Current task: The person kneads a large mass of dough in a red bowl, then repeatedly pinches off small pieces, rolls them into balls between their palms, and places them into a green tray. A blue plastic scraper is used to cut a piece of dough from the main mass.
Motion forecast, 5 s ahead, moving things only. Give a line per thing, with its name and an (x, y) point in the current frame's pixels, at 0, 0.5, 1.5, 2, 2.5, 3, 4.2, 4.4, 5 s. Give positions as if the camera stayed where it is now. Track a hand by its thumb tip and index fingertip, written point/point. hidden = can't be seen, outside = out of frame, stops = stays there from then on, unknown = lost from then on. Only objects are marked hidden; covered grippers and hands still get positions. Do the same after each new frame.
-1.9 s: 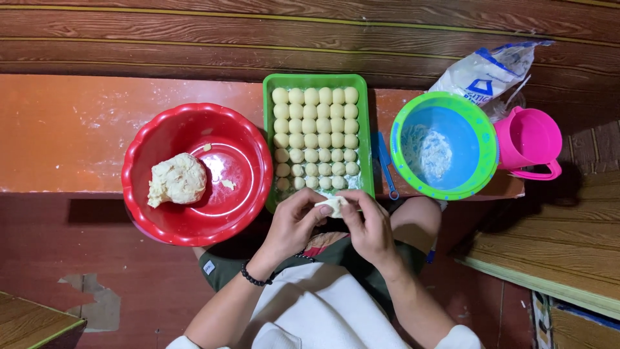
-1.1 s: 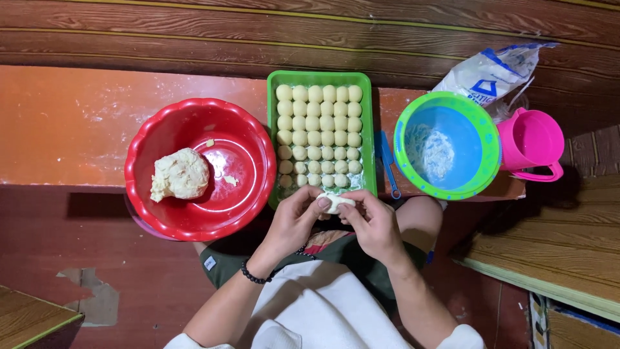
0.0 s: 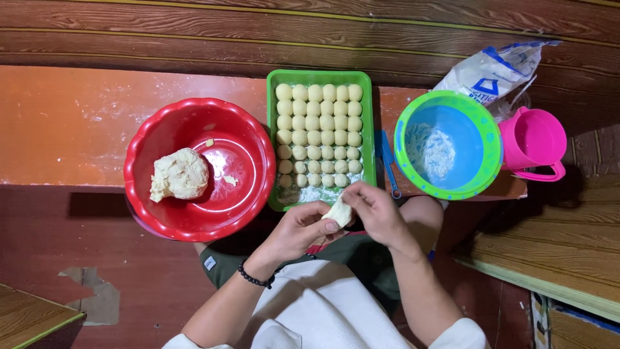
small piece of dough: (339, 213) (339, 201) (335, 207) (325, 200) (334, 209) (316, 197) (335, 216) (337, 221) (338, 231)
left hand: (337, 224)/(338, 223) (326, 209)/(333, 212) (317, 214)/(328, 224) (318, 193)/(326, 189) (327, 212)/(321, 224) (305, 192)/(325, 194) (321, 232)/(335, 220) (328, 254)/(326, 224) (333, 269)/(327, 234)
right hand: (348, 190)/(342, 197) (361, 195)/(348, 179) (348, 200)/(339, 192) (329, 223)/(327, 212) (342, 201)/(339, 197) (332, 220)/(318, 223) (328, 228)/(323, 195) (332, 232)/(324, 208) (330, 243)/(319, 219)

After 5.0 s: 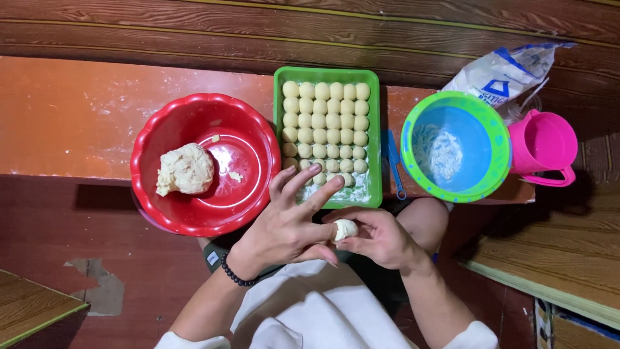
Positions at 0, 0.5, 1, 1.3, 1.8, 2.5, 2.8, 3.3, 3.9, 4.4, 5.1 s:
small piece of dough: (345, 230) (352, 230) (345, 229) (350, 217) (334, 208) (329, 206) (331, 207) (332, 202) (328, 206) (333, 212) (334, 200)
left hand: (339, 269)/(333, 233) (338, 263)/(343, 240) (319, 260)/(347, 230) (301, 240)/(328, 215) (337, 219)/(337, 190) (325, 203)/(329, 201) (320, 200)/(328, 192) (334, 216)/(326, 187) (333, 215)/(317, 201) (332, 221)/(324, 201) (326, 205)/(323, 192)
right hand: (336, 242)/(326, 218) (330, 243)/(325, 215) (339, 238)/(331, 215) (351, 227)/(339, 202) (345, 213)/(343, 196) (338, 213)/(339, 195) (348, 205)/(337, 199) (343, 200)/(346, 192) (328, 221)/(339, 192) (344, 204)/(337, 202) (336, 208)/(348, 189)

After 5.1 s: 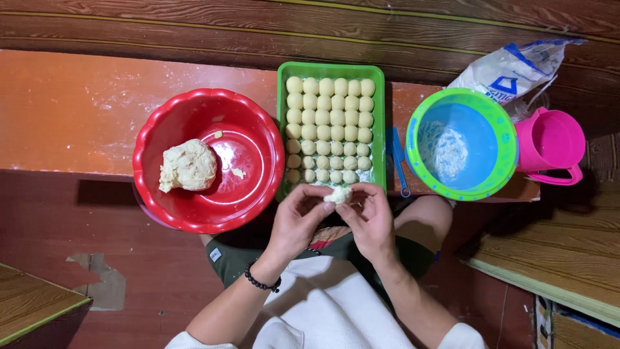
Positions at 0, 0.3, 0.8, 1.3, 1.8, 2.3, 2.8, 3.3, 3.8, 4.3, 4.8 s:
small piece of dough: (338, 196) (335, 199) (336, 203) (343, 203) (341, 196) (343, 203) (348, 205) (343, 204) (347, 203) (353, 208) (345, 205)
left hand: (330, 201)/(327, 188) (334, 211)/(328, 190) (330, 204)/(330, 194) (333, 204)/(337, 190) (333, 201)/(331, 187) (334, 207)/(335, 195) (335, 208)/(335, 201) (335, 205)/(338, 194) (338, 207)/(342, 194) (354, 219)/(352, 205) (346, 209)/(341, 190)
right hand: (340, 205)/(352, 186) (340, 206)/(347, 187) (355, 200)/(347, 191) (356, 204)/(356, 189) (360, 200)/(350, 187) (353, 211)/(351, 192) (363, 203)/(362, 195) (359, 203)/(356, 194) (367, 201)/(366, 195) (360, 203)/(355, 191) (347, 212)/(344, 194)

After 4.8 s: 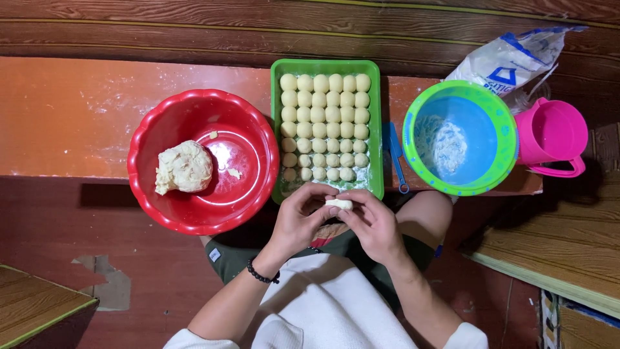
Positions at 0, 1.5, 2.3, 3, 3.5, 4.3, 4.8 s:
small piece of dough: (339, 205) (336, 211) (367, 199) hidden hidden hidden hidden
left hand: (340, 209)/(335, 190) (334, 212)/(331, 199) (232, 179)/(226, 158) (292, 172)/(310, 163) (305, 186)/(320, 169) (304, 200)/(327, 165) (280, 225)/(299, 161)
right hand: (341, 212)/(338, 193) (331, 218)/(332, 195) (366, 201)/(354, 190) (283, 236)/(287, 181) (263, 223)/(259, 164) (296, 205)/(302, 148) (290, 212)/(296, 159)

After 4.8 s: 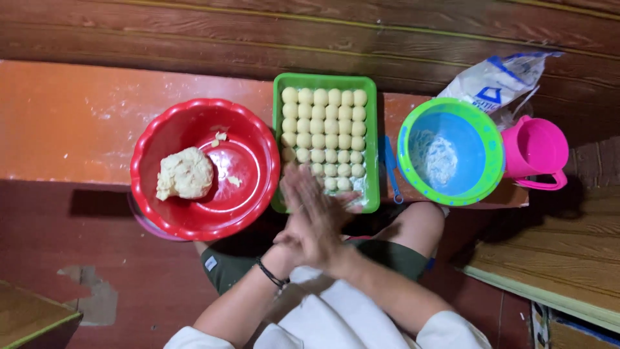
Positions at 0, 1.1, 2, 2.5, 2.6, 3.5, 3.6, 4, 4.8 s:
left hand: (281, 228)/(302, 166) (307, 206)/(343, 182) (297, 233)/(306, 187) (346, 198)/(360, 205) (345, 191)/(360, 198) (330, 192)/(336, 181) (335, 200)/(339, 182) (330, 211)/(329, 187) (334, 211)/(332, 197)
right hand: (292, 215)/(300, 163) (295, 238)/(301, 180) (307, 232)/(310, 174) (339, 207)/(349, 168) (345, 207)/(367, 194) (339, 209)/(348, 188) (340, 207)/(346, 188) (340, 209)/(340, 186) (335, 209)/(337, 198)

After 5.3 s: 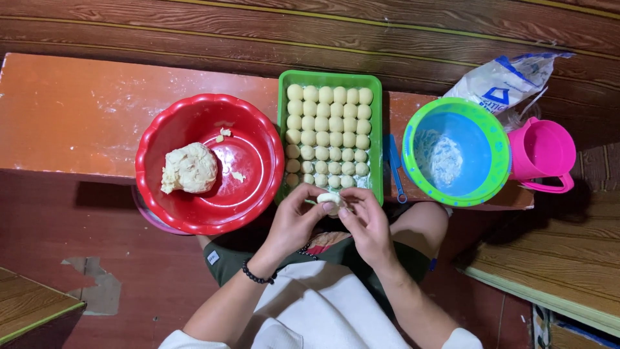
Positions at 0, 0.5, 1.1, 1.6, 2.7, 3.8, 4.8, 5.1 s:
small piece of dough: (329, 201) (331, 201) (325, 206) (320, 218) (318, 216) (329, 204) (339, 200) (334, 200)
left hand: (331, 203)/(329, 195) (331, 209)/(330, 198) (328, 197)/(330, 194) (333, 205)/(326, 210) (326, 194)/(315, 201) (319, 206)/(318, 195) (329, 207)/(327, 198) (330, 208)/(325, 198)
right hand: (339, 209)/(342, 194) (342, 204)/(342, 194) (332, 212)/(333, 206) (330, 220)/(331, 208) (323, 215)/(324, 204) (339, 205)/(336, 196) (349, 195)/(355, 191) (349, 199)/(351, 193)

